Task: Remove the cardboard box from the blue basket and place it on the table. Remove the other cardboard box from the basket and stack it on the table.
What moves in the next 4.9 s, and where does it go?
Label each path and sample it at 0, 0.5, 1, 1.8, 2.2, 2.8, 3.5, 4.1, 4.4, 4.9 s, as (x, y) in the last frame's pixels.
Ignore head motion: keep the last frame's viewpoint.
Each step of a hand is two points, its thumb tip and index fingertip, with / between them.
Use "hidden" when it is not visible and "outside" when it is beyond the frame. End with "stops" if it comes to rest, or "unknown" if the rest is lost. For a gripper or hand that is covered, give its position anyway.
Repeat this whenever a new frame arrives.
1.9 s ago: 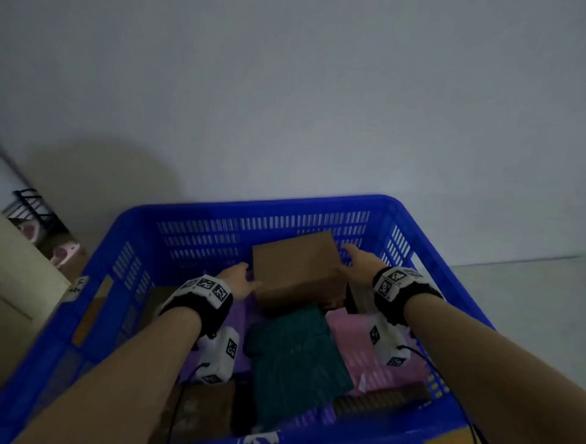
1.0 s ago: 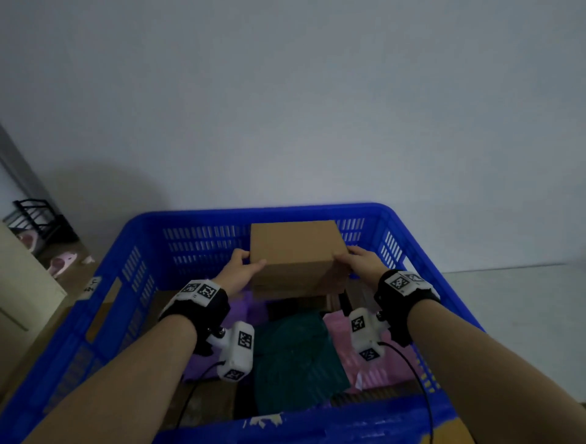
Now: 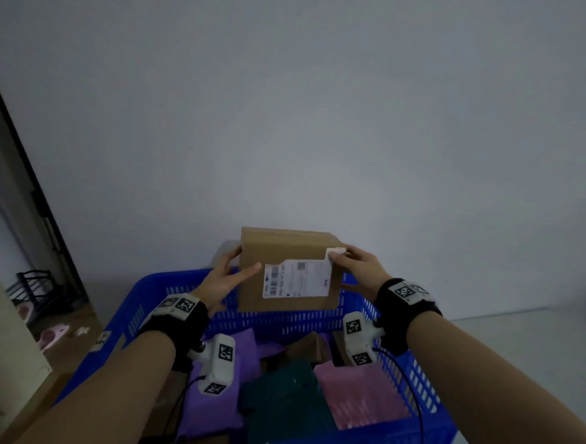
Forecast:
cardboard box with peeling white label: (290, 270) (294, 249) (357, 231) (566, 304) (530, 340) (490, 344) (478, 347) stops
left hand: (260, 261)/(243, 246) (277, 255)/(243, 224) (342, 248)/(321, 229) (542, 319)/(514, 297) (512, 352)/(498, 334) (479, 352)/(466, 341) (485, 362)/(468, 352) (478, 323)/(462, 307) (384, 305)/(371, 288) (191, 306)/(190, 295)
right hand: (329, 252)/(331, 245) (337, 261)/(341, 254) (396, 267)/(400, 231) outside (581, 376)/(555, 340) (531, 367)/(510, 344) (536, 355)/(534, 351) (515, 311)/(503, 301) (442, 292)/(430, 280) (278, 294)/(280, 284)

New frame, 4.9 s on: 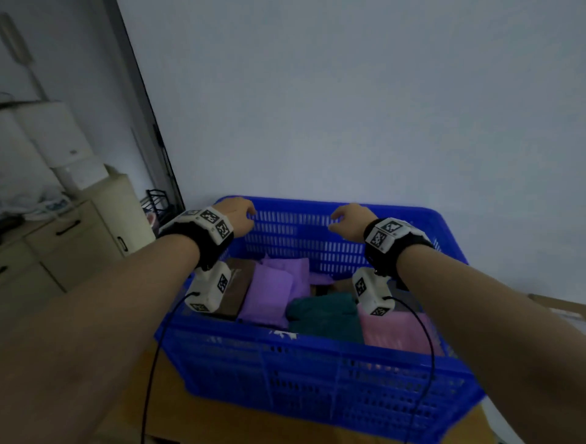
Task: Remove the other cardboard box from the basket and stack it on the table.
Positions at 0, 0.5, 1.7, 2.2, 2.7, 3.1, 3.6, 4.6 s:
cardboard box with torn tape marks: (235, 286) (235, 286) (233, 283) (235, 278) (248, 247) (262, 238) (280, 211) (314, 187)
left hand: (252, 219)/(253, 211) (228, 251)/(229, 247) unknown
right hand: (329, 224)/(334, 217) (274, 244)/(280, 239) (253, 267)/(251, 264) (254, 260)/(252, 258) (263, 234)/(264, 227) (281, 225)/(287, 213) (321, 228)/(333, 199) (347, 199)/(389, 209)

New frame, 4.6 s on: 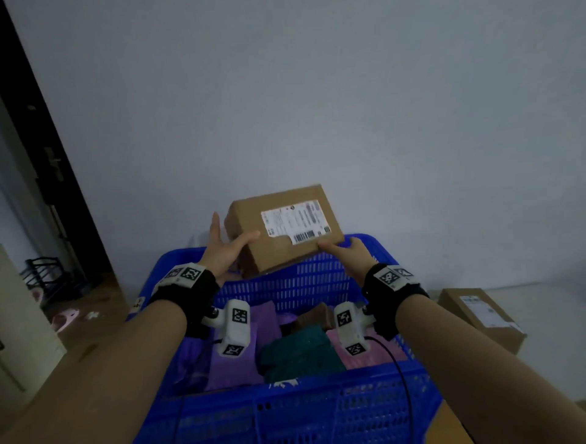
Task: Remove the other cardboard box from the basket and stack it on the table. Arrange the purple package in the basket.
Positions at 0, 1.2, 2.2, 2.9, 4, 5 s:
cardboard box with torn tape marks: (285, 229) (519, 241) (469, 302) (460, 295) stops
left hand: (261, 234)/(217, 214) (541, 242)/(530, 249) (494, 303)/(477, 293) (468, 239)/(457, 233) (247, 293)/(244, 287) (218, 333)/(218, 336)
right hand: (314, 236)/(343, 239) (585, 256)/(570, 255) (527, 304)/(515, 294) (488, 237)/(485, 236) (287, 284)/(290, 280) (236, 333)/(239, 323)

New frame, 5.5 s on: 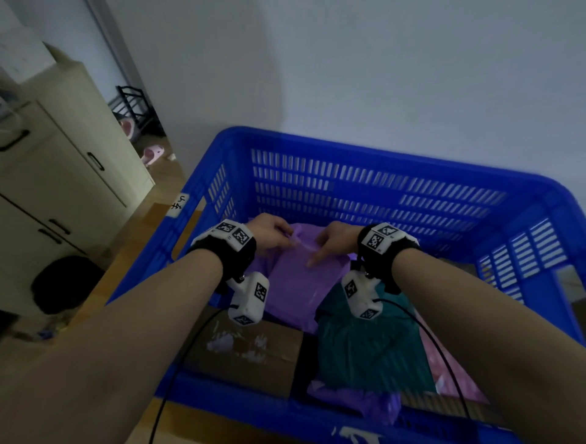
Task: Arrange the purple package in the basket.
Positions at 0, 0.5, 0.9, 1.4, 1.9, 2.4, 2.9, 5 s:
small boxy purple package with white label: (300, 279) (318, 198) (313, 208) (331, 214) (322, 221) (316, 214) (340, 241) (341, 259)
purple mailer with yellow-marked label: (244, 287) (244, 287) (244, 287) (244, 287) hidden hidden hidden (254, 247)
left hand: (297, 241)/(295, 235) (293, 175)/(283, 203) (307, 189)/(308, 204) (309, 223)/(315, 220) (291, 221)/(301, 215) (292, 215)/(295, 214) (321, 250)/(325, 237) unknown
right hand: (304, 263)/(313, 256) (331, 214)/(334, 174) (318, 230)/(321, 188) (340, 208)/(344, 198) (334, 226)/(332, 216) (332, 221)/(331, 208) (355, 254)/(353, 231) (265, 236)/(267, 232)

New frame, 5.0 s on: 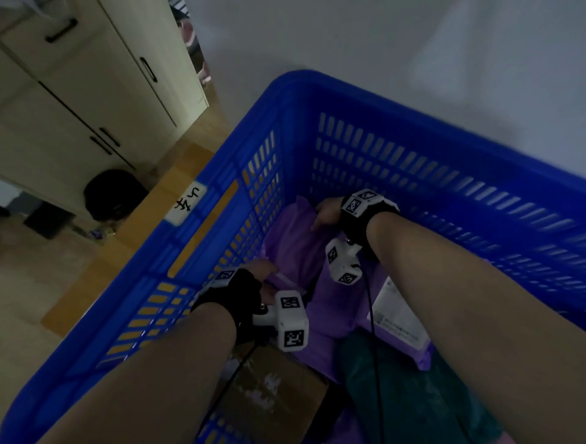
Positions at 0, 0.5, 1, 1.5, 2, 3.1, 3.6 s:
purple mailer with yellow-marked label: (293, 243) (297, 242) (315, 241) (390, 281) (429, 316) (442, 322) (341, 262)
right hand: (310, 228)/(314, 219) (320, 213)/(319, 207) (349, 197)/(342, 184) (479, 188)/(488, 206) (549, 217)/(537, 253) (500, 252)/(490, 216) (399, 281)/(408, 235)

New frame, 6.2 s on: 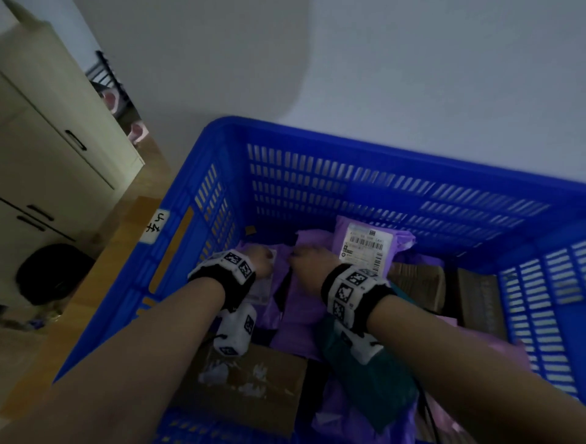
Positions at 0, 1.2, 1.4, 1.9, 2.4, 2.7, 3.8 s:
small boxy purple package with white label: (366, 249) (295, 231) (261, 247) (256, 261) (265, 259) (260, 244) (260, 244)
purple mailer with yellow-marked label: (265, 288) (269, 311) stops
flat plain purple mailer: (305, 288) (305, 288) (305, 288) (305, 288) (305, 288) (326, 273) (331, 216)
left hand: (270, 263)/(268, 261) (257, 244)/(277, 232) (234, 252)/(238, 251) (242, 262)/(239, 272) (272, 248)/(279, 248) (303, 262)/(297, 262) (315, 205)/(311, 196)
right hand: (299, 273)/(294, 259) (311, 255)/(307, 222) (277, 267)/(268, 240) (264, 281)/(254, 262) (321, 248)/(322, 238) (366, 267)/(361, 262) (387, 215)/(384, 206)

